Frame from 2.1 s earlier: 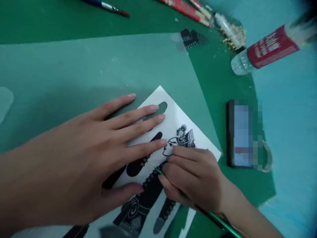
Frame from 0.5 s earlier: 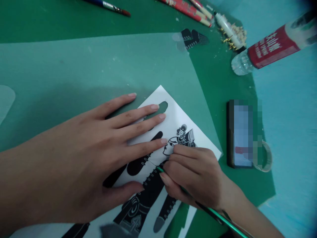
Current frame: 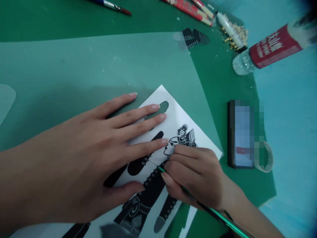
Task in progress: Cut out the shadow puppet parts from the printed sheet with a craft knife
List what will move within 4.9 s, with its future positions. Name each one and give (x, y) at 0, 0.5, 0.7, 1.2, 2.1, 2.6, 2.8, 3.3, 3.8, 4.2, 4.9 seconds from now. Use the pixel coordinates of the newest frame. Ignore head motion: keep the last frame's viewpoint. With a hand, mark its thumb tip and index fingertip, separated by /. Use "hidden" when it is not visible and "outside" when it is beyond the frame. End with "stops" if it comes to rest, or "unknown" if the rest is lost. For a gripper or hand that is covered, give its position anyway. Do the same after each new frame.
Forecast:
green craft knife: (203, 206) (202, 206) (202, 205) (207, 204) (208, 203) (208, 204) (208, 203) (209, 203) (208, 204) (209, 203) (212, 200)
right hand: (161, 169)/(171, 184) (160, 168)/(171, 186) (160, 168)/(172, 186) (166, 168)/(175, 184) (163, 166)/(175, 183) (161, 164)/(172, 181) (162, 164)/(173, 181) (163, 165)/(174, 181) (162, 164)/(173, 179) (164, 163)/(175, 181) (167, 162)/(176, 178)

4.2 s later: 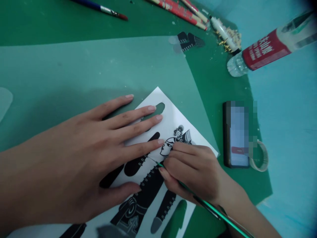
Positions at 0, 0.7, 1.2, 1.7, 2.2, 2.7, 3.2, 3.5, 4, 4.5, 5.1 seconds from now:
green craft knife: (204, 202) (207, 198) (206, 198) (205, 199) (207, 198) (206, 199) (206, 198) (210, 191) (207, 191) stops
left hand: (144, 187)/(167, 145) (142, 188)/(168, 143) (143, 188)/(168, 142) (141, 190)/(167, 142) (141, 189)/(166, 143) (142, 189)/(167, 143) (140, 188)/(169, 143) (143, 189)/(170, 140) (142, 189)/(170, 137) (142, 189)/(171, 138) (143, 189)/(168, 136)
right hand: (160, 164)/(171, 181) (163, 162)/(172, 178) (161, 163)/(171, 178) (163, 161)/(174, 179) (164, 162)/(173, 178) (162, 161)/(174, 178) (163, 161)/(174, 178) (169, 155)/(180, 176) (165, 158)/(177, 176) (165, 157)/(179, 177) (165, 156)/(179, 177)

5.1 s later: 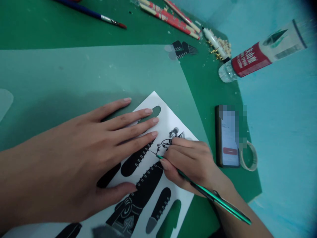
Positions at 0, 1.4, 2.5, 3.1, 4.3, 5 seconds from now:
green craft knife: (199, 188) (208, 200) (193, 197) (191, 198) (191, 198) (196, 188)
white sheet printed with puppet parts: (131, 201) (121, 215) stops
left hand: (139, 188)/(163, 137) (136, 183)/(164, 142) (136, 184)/(160, 140) (136, 180)/(160, 139) (137, 180)/(161, 140) (138, 188)/(163, 134)
right hand: (160, 156)/(174, 176) (162, 165)/(177, 191) (153, 161)/(166, 182) (152, 161)/(165, 179) (153, 162)/(165, 179) (154, 159)/(170, 177)

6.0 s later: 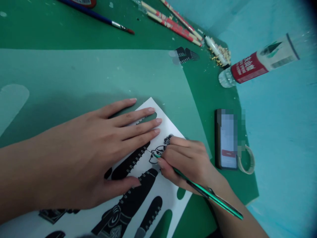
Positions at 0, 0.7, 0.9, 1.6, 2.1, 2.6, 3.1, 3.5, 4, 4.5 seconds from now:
green craft knife: (194, 184) (195, 184) (194, 184) (193, 186) (194, 186) (193, 186) (223, 178) outside (205, 216) (180, 207)
white sheet printed with puppet parts: (122, 206) (122, 206) (122, 206) (122, 206) (122, 206) (122, 206) outside (159, 196) (169, 171) (167, 170)
left hand: (141, 184)/(170, 133) (138, 182)/(167, 134) (139, 184)/(167, 133) (140, 181)/(169, 133) (140, 183)/(169, 132) (139, 181)/(166, 133) (141, 182)/(160, 135) (142, 159)/(137, 113) (140, 174)/(157, 139) (142, 174)/(164, 135)
right hand: (157, 156)/(171, 174) (158, 156)/(171, 173) (157, 155)/(170, 173) (156, 156)/(170, 174) (158, 157)/(169, 173) (156, 156)/(169, 175) (193, 148)/(199, 170) (188, 191)/(194, 228) (166, 173)/(165, 189) (161, 174)/(163, 194)

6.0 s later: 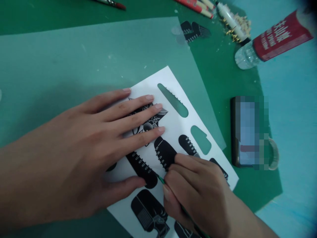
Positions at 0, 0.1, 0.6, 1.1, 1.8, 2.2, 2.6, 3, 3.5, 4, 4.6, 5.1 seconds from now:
green craft knife: (191, 220) (190, 220) (191, 218) (194, 218) (196, 218) (204, 213) (208, 215) (200, 216) (200, 217) (197, 218) (196, 216) (196, 215)
left hand: (144, 177)/(169, 133) (142, 173)/(168, 133) (144, 179)/(170, 130) (144, 182)/(170, 130) (143, 181)/(170, 131) (143, 181)/(167, 130) (143, 182)/(174, 128) (143, 182)/(173, 129) stops
right hand: (162, 177)/(173, 201) (163, 177)/(173, 200) (164, 176)/(173, 197) (164, 175)/(174, 195) (166, 177)/(175, 197) (173, 180)/(181, 202) (173, 169)/(179, 198) (166, 171)/(171, 193) (164, 170)/(171, 192) (163, 170)/(172, 193) (160, 171)/(171, 190) (160, 174)/(171, 190)

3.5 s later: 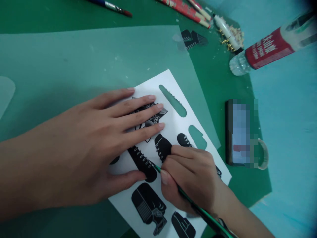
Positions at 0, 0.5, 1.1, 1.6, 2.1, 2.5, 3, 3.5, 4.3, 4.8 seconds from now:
green craft knife: (196, 206) (193, 207) (192, 205) (193, 205) (194, 205) (207, 201) (200, 203) (197, 203) (196, 203) (194, 203)
right hand: (164, 165)/(169, 185) (162, 164)/(171, 186) (160, 166)/(169, 184) (160, 168)/(170, 185) (160, 168)/(171, 186) (173, 163)/(184, 191) (161, 160)/(172, 184) (158, 159)/(170, 182) (159, 159)/(170, 183) (156, 160)/(167, 178)

